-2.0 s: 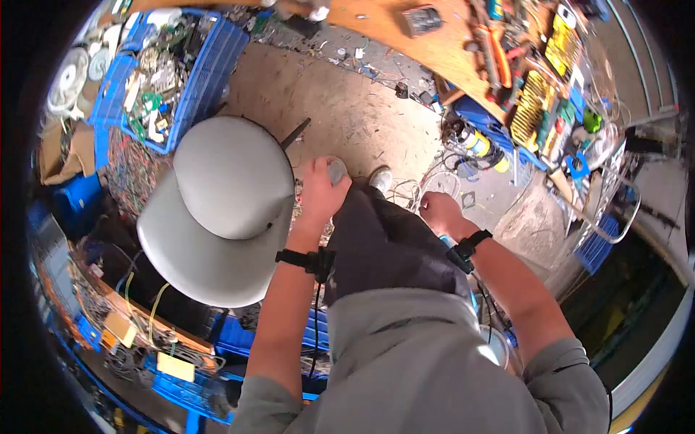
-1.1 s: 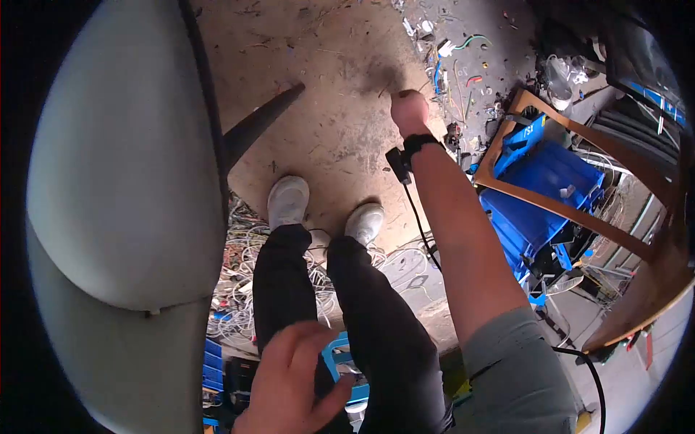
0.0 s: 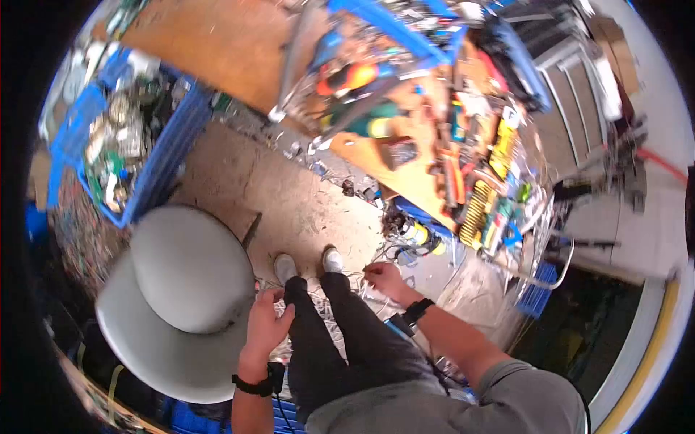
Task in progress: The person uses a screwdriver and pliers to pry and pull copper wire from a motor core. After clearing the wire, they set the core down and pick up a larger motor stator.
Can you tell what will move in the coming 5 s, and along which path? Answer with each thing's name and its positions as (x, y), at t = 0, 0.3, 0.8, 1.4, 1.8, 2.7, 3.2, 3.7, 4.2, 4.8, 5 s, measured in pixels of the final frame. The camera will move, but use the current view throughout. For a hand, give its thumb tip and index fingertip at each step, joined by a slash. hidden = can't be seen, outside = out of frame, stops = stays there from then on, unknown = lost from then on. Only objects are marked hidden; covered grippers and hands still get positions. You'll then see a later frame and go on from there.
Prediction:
small motor core with copper windings: (399, 152) (399, 152) (399, 152) (399, 152) (401, 152) (403, 161) (415, 168) stops
orange-handled pliers: (450, 171) (450, 171) (450, 171) (450, 171) (445, 142) (479, 192) (476, 201) stops
small bunch of copper wire: (364, 280) (444, 248) (437, 110) (431, 110) stops
left hand: (292, 308)/(281, 291) (320, 322)/(309, 298) (425, 233)/(412, 213) (422, 169)/(413, 132) (406, 167)/(400, 134) (413, 175)/(399, 148) (428, 186)/(409, 160) (435, 189)/(414, 162) (425, 185)/(400, 159) (434, 192)/(409, 165) (432, 191)/(410, 165)
right hand: (366, 275)/(363, 273) (453, 250)/(449, 250) (457, 131)/(454, 130) (451, 189)/(465, 176) (445, 170)/(460, 158) (479, 212)/(494, 210) (497, 227)/(498, 225) (489, 221)/(486, 220) (467, 217)/(470, 215) (482, 232)/(480, 236) (486, 234)/(486, 234)

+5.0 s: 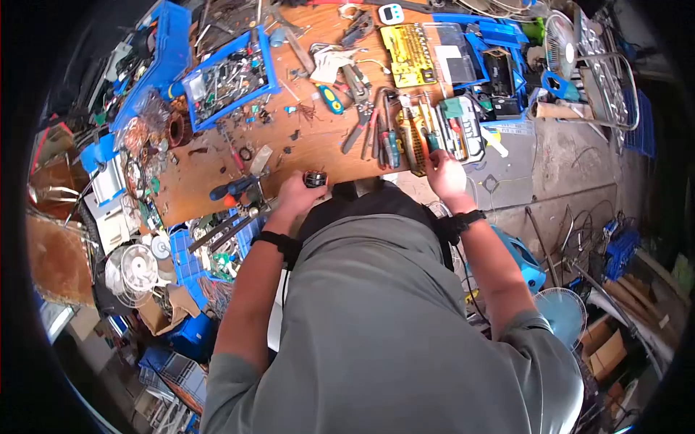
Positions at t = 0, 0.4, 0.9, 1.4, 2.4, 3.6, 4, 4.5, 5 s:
small motor core with copper windings: (315, 179) (317, 180) (320, 169) (341, 152) (329, 143) (327, 165) stops
green-handled screwdriver: (431, 133) (432, 135) (450, 139) (428, 183) (418, 205) (344, 206) (346, 203) (345, 195) (368, 203)
left hand: (325, 189)/(306, 181) (326, 191)/(306, 182) (331, 181)/(313, 176) (349, 167)/(332, 141) (347, 143)/(323, 144) (325, 176)/(328, 148) (332, 186)/(324, 155) (332, 183)/(325, 156) (339, 189)/(321, 157)
right hand: (428, 160)/(433, 157) (430, 152)/(440, 149) (445, 151)/(448, 145) (430, 200)/(433, 184) (419, 216)/(422, 206) (347, 216)/(351, 216) (348, 210)/(351, 212) (341, 209)/(346, 213) (313, 204)/(333, 187)

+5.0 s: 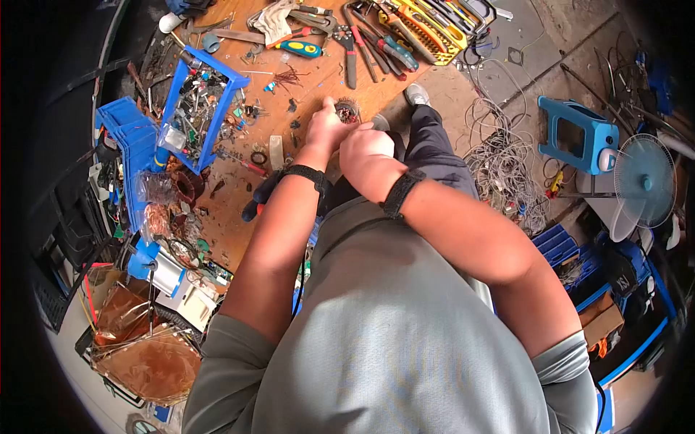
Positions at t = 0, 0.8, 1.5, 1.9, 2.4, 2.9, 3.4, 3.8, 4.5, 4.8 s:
small motor core with copper windings: (346, 112) (345, 111) (346, 105) (360, 93) (357, 109) (363, 112) stops
green-handled screwdriver: (409, 118) (455, 110) (430, 6) (430, 6) (430, 6) hidden hidden hidden hidden hidden
orange-handled pliers: (413, 24) (413, 24) (413, 24) (402, 21) (448, 113) (426, 126) (422, 139) (413, 125) stops
left hand: (370, 126)/(331, 107) (358, 122)/(331, 106) (349, 106)/(347, 106) (353, 87)/(362, 102) (366, 123)/(347, 106) (359, 117)/(349, 97) (344, 94)/(350, 100) stops
right hand: (351, 157)/(362, 127) (462, 126)/(464, 116) (447, 20)/outside (419, 54)/(430, 26) (464, 140)/(470, 114) (445, 149)/(451, 127) (436, 148)/(438, 128) (426, 133)/(431, 116) (430, 134)/(431, 117) (426, 141)/(430, 124)

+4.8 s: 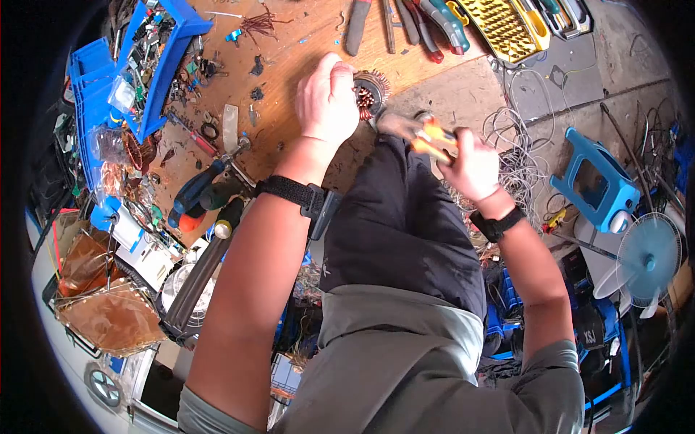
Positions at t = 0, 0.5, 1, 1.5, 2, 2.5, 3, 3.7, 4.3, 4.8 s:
orange-handled pliers: (424, 135) (431, 141) (423, 133) (425, 137) (429, 140) (421, 135) (430, 147) (431, 144) (438, 132) (526, 189)
left hand: (342, 61)/(349, 74) (340, 64)/(347, 76) (341, 63)/(349, 76) (337, 65)/(344, 76) (339, 65)/(347, 75) (339, 63)/(347, 73) (337, 65)/(347, 72) (338, 65)/(347, 73) (338, 64)/(347, 72) (363, 96)/(336, 64)
right hand: (442, 157)/(456, 136) (441, 166)/(460, 143) (440, 159)/(455, 142) (440, 163)/(456, 141) (442, 157)/(459, 137) (447, 156)/(456, 137) (445, 155)/(459, 138) (450, 153)/(464, 136) (454, 158)/(471, 134) (510, 229)/(527, 219)

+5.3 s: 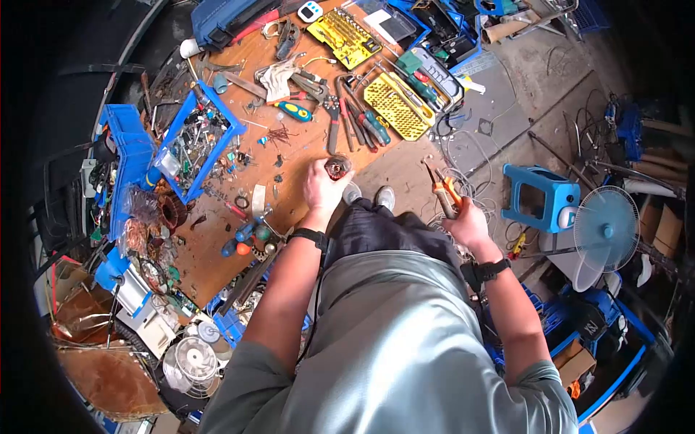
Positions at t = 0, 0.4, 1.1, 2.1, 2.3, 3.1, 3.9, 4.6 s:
green-handled screwdriver: (418, 89) (418, 89) (418, 89) (412, 79) (416, 74) (395, 194) (383, 181) (387, 172)
orange-handled pliers: (443, 188) (394, 100) stops
right hand: (447, 221)/(461, 208) (409, 131)/(424, 110) (388, 136)/(393, 134) (430, 96)/(436, 87) (429, 98)/(435, 82) (404, 204)/(407, 197) (392, 189)/(396, 186) (397, 182)/(396, 177)

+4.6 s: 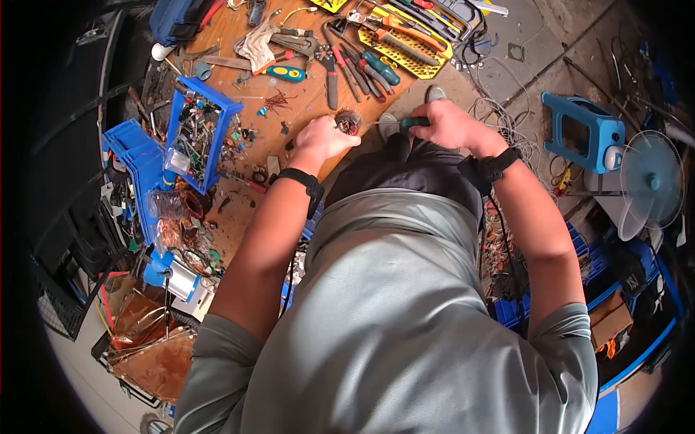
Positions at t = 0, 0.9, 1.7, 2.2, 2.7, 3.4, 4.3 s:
green-handled screwdriver: (402, 122) (402, 119) (394, 132) (381, 130) (403, 142) (390, 142) (391, 143)
left hand: (356, 140)/(334, 128) (358, 139)/(336, 129) (357, 131)/(336, 131) (356, 131)/(334, 131) (359, 148)/(327, 138) (360, 146)/(331, 143) (359, 144)/(333, 140)
right hand: (414, 133)/(414, 126) (415, 129)/(412, 120) (401, 143)/(406, 136) (386, 145)/(393, 142) (410, 152)/(416, 148) (400, 152)/(404, 149) (400, 155)/(405, 149)

